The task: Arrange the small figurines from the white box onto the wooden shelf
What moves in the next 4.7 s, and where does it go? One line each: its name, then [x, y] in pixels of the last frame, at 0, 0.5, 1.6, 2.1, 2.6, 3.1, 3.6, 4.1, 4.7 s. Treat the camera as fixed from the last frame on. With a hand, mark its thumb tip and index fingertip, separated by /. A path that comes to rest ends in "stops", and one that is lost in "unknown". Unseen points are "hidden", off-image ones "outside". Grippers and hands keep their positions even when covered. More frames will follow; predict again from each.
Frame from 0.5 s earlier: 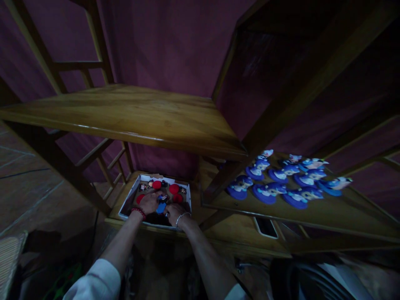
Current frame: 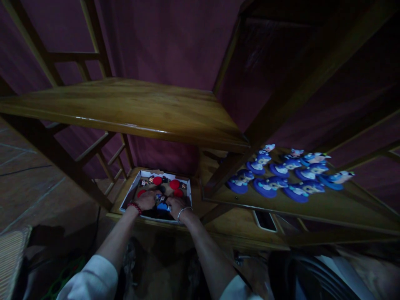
blue and white figurine with light blue base: [162, 199] [160, 197] [167, 201] [171, 202] stops
left hand: [155, 199]/[163, 196] [157, 197]/[163, 193] [162, 202]/[170, 197] [161, 206]/[166, 204] [163, 194]/[164, 186] [159, 193]/[158, 186] [157, 197]/[157, 195] [162, 211]/[168, 207] [160, 209]/[166, 203]
right hand: [171, 211]/[165, 205] [173, 209]/[166, 205] [168, 200]/[166, 195] [171, 203]/[170, 200] [171, 203]/[169, 200] [171, 203]/[168, 200] [172, 203]/[168, 200] stops

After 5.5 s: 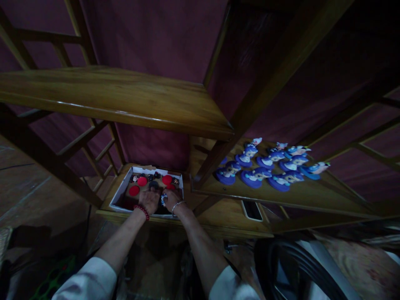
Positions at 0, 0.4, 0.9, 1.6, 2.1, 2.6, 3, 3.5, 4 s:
blue and white figurine with light blue base: [164, 199] [164, 199] [163, 196] [160, 188] stops
left hand: [158, 203]/[161, 193] [158, 203]/[161, 192] [156, 197]/[159, 194] [157, 189]/[161, 183] [157, 185]/[161, 180] [157, 183]/[160, 179] [157, 183]/[158, 182] stops
right hand: [165, 198]/[162, 196] [165, 198]/[162, 195] [166, 195]/[161, 192] [165, 187]/[162, 182] [164, 185]/[162, 180] [164, 184]/[162, 180] [164, 185]/[162, 180] stops

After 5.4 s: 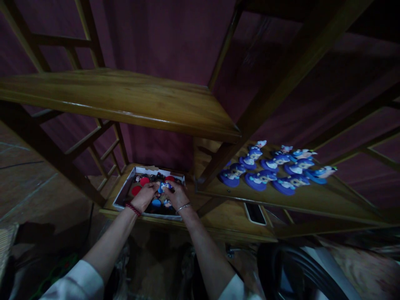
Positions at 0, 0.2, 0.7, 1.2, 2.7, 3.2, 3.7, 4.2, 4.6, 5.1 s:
left hand: [163, 183]/[161, 188] [164, 184]/[163, 190] [163, 182]/[164, 178] [161, 182]/[161, 177] [160, 181]/[160, 183] [157, 181]/[159, 184] [162, 184]/[162, 186] [164, 184]/[165, 185] [161, 183]/[162, 185] [158, 184]/[161, 184]

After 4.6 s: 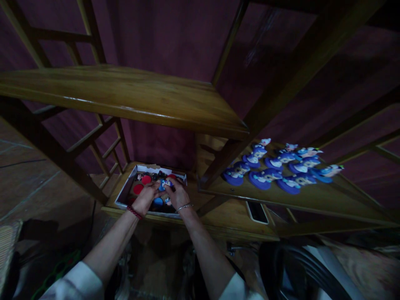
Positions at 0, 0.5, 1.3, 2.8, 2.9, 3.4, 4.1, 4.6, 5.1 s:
blue and white figurine with light blue base: [164, 185] [164, 184] [163, 184] [202, 242] [214, 251] [268, 276] [323, 297] outside outside
left hand: [163, 181]/[164, 184] [160, 182]/[163, 183] [159, 185]/[159, 186] [204, 260]/[203, 246] [216, 268]/[214, 252] outside/[274, 283] outside/[325, 287] outside outside
right hand: [166, 185]/[165, 179] [167, 185]/[163, 178] [161, 191]/[165, 177] [198, 266]/[202, 232] [210, 272]/[212, 238] [259, 291]/[257, 256] outside/[310, 283] outside/[336, 296] outside/[367, 280]

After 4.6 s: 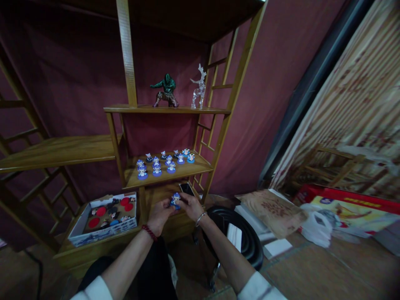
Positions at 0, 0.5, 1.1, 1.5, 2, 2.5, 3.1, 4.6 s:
blue and white figurine with light blue base: [175, 200] [182, 192] [189, 181] [189, 173] [187, 168] stops
left hand: [180, 207]/[180, 202] [187, 199]/[185, 192] [191, 186]/[189, 181] [191, 181]/[192, 175] [193, 179]/[189, 170] [191, 177]/[187, 168] [192, 177]/[183, 168] [190, 181]/[183, 172]
right hand: [176, 202]/[174, 200] [183, 198]/[181, 189] [190, 188]/[188, 180] [190, 178]/[189, 173] [188, 172]/[188, 168] [186, 171]/[186, 166] [186, 170]/[186, 165] [187, 170]/[188, 163]

